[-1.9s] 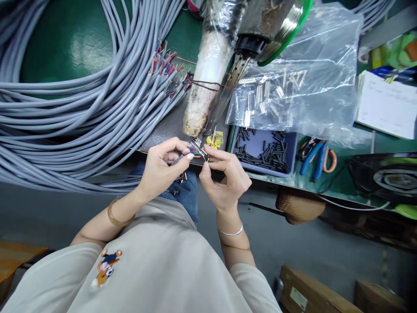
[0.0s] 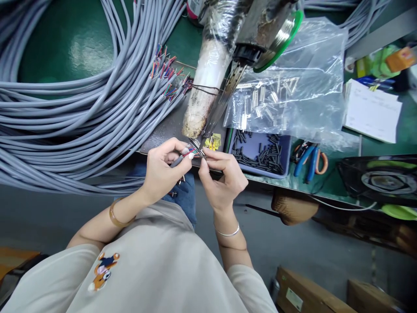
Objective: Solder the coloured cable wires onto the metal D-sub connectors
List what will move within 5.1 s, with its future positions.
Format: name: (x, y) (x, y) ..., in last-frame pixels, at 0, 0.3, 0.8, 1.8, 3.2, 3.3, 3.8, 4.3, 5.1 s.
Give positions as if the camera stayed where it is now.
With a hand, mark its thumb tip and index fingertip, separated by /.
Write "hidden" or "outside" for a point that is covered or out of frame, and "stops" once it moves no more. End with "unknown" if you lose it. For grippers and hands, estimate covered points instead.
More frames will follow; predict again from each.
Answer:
grey cable with coloured wires: (180, 158) (180, 157) (180, 163) (180, 158) (180, 181) (178, 189) (177, 178) (179, 164) (182, 153)
metal D-sub connector: (197, 149) (197, 148) (197, 151) (196, 147) (202, 180) (202, 181) (195, 171) (193, 158) (200, 148)
left hand: (193, 158)/(186, 158) (194, 157)/(188, 157) (192, 162)/(192, 162) (194, 155)/(187, 157) (191, 190)/(189, 186) (191, 196)/(189, 194) (190, 184)/(180, 180) (194, 168)/(181, 165) (196, 154)/(185, 154)
right hand: (201, 160)/(202, 166) (200, 160)/(202, 164) (205, 160)/(206, 164) (199, 157)/(201, 161) (206, 170)/(211, 177) (205, 171)/(211, 178) (244, 189)/(255, 181) (200, 172)/(199, 177) (203, 161)/(204, 166)

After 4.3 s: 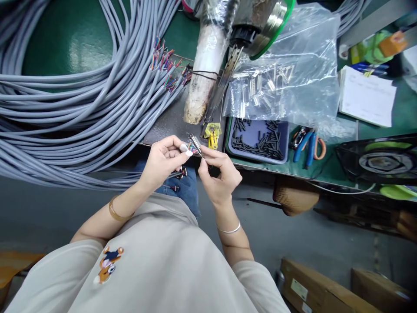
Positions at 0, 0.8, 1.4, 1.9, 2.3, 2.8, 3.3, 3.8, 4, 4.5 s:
grey cable with coloured wires: (182, 152) (184, 141) (183, 144) (184, 143) (187, 158) (193, 184) (181, 162) stops
metal D-sub connector: (195, 145) (201, 135) (200, 136) (201, 136) (206, 150) (213, 176) (197, 154) stops
small black heat-shrink sleeve: hidden hidden hidden hidden hidden (246, 127) (262, 141) (210, 158) (209, 159) (207, 160)
left hand: (197, 154)/(184, 153) (198, 141)/(188, 141) (196, 145)/(187, 144) (197, 144)/(189, 144) (199, 159)/(195, 160) (201, 187)/(208, 191) (198, 163)/(192, 159) (199, 162)/(197, 160) (198, 161)/(197, 161) (196, 162)/(197, 164)
right hand: (202, 160)/(202, 163) (205, 148)/(206, 151) (204, 150)/(205, 154) (203, 150)/(204, 153) (239, 164)/(231, 158) (247, 126)/(246, 129) (262, 140)/(264, 142) (214, 157)/(211, 162) stops

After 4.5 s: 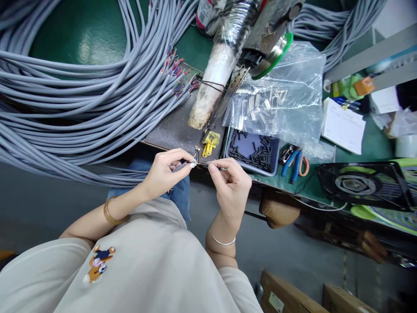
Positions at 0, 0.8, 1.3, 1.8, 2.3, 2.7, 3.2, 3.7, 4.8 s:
grey cable with coloured wires: (182, 165) (181, 169) (180, 174) (180, 162) (185, 148) (187, 144) (187, 144) (185, 145) (186, 152)
metal D-sub connector: (198, 155) (197, 158) (197, 163) (194, 154) (200, 143) (202, 139) (202, 138) (199, 141) (200, 149)
small black heat-shrink sleeve: (206, 164) (203, 165) (196, 171) hidden hidden hidden hidden hidden hidden
left hand: (195, 165)/(195, 167) (190, 167)/(195, 169) (190, 177)/(193, 178) (192, 167)/(181, 163) (197, 151)/(188, 147) (200, 145)/(190, 143) (201, 144)/(190, 142) (197, 149)/(189, 146) (198, 155)/(188, 152)
right hand: (212, 163)/(209, 168) (207, 165)/(207, 174) (203, 165)/(202, 156) (229, 171)/(225, 157) (207, 155)/(210, 160) (210, 152)/(212, 157) (207, 148)/(205, 148) (227, 159)/(228, 154) (215, 163)/(215, 164)

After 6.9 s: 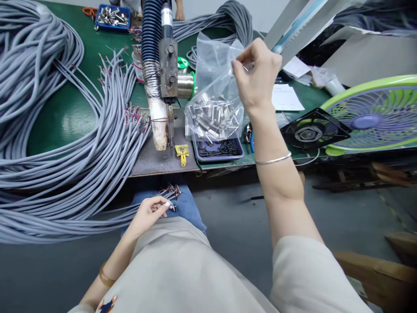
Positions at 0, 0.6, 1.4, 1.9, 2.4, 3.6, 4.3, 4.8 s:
grey cable with coloured wires: hidden hidden (129, 162) (132, 163) (167, 177) (164, 179) stops
left hand: (173, 204)/(171, 208) (157, 184)/(157, 185) (131, 162)/(129, 160) (138, 169)/(134, 164) (177, 174)/(175, 174) (172, 174)/(171, 180) stops
right hand: (234, 65)/(234, 66) (231, 149)/(227, 135) (189, 141)/(186, 142) (212, 140)/(211, 142) (210, 160)/(204, 161) (174, 173)/(173, 175) stops

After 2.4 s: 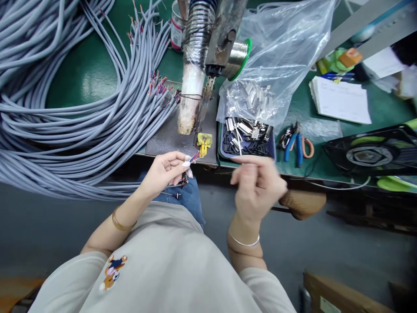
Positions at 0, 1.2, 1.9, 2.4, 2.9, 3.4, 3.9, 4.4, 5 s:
grey cable with coloured wires: (182, 164) (178, 166) (176, 165) (178, 166) (178, 167) (179, 169) (179, 171) stops
left hand: (196, 164)/(191, 163) (189, 162)/(184, 168) (188, 161)/(184, 169) (191, 163)/(185, 170) (190, 165)/(185, 172) (191, 167)/(186, 170) (191, 172)/(191, 174) stops
right hand: (242, 158)/(232, 157) (190, 161)/(189, 164) (188, 162)/(190, 166) (189, 162)/(190, 164) (189, 165)/(190, 168) (192, 164)/(191, 166) (194, 167)/(191, 166) (195, 168)/(192, 168) (196, 167)/(193, 169)

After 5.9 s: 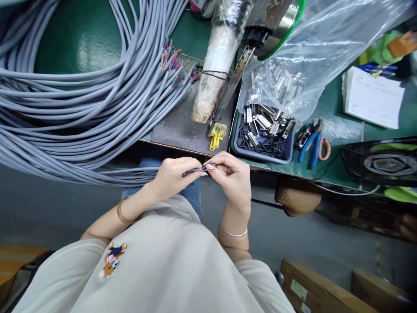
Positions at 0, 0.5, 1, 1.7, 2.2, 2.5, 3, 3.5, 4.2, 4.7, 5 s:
grey cable with coloured wires: (194, 170) (193, 168) (190, 164) (188, 163) (189, 166) (188, 167) (189, 167) (186, 159) (199, 241) (177, 163) (192, 153)
left hand: (206, 172)/(200, 175) (203, 166)/(202, 170) (204, 162)/(196, 166) (200, 162)/(191, 166) (204, 166)/(192, 169) (202, 167)/(190, 171) (204, 169)/(192, 171) (196, 157)/(188, 162) (208, 252)/(210, 267) (187, 163)/(179, 164) (202, 154)/(195, 156)
right hand: (205, 165)/(204, 167) (204, 162)/(203, 165) (201, 163)/(201, 172) (204, 164)/(200, 169) (203, 164)/(198, 164) (229, 155)/(223, 157) (212, 159)/(208, 160) (203, 168)/(199, 154) (282, 163)/(270, 155) (260, 139)/(262, 144) (261, 134)/(262, 139)

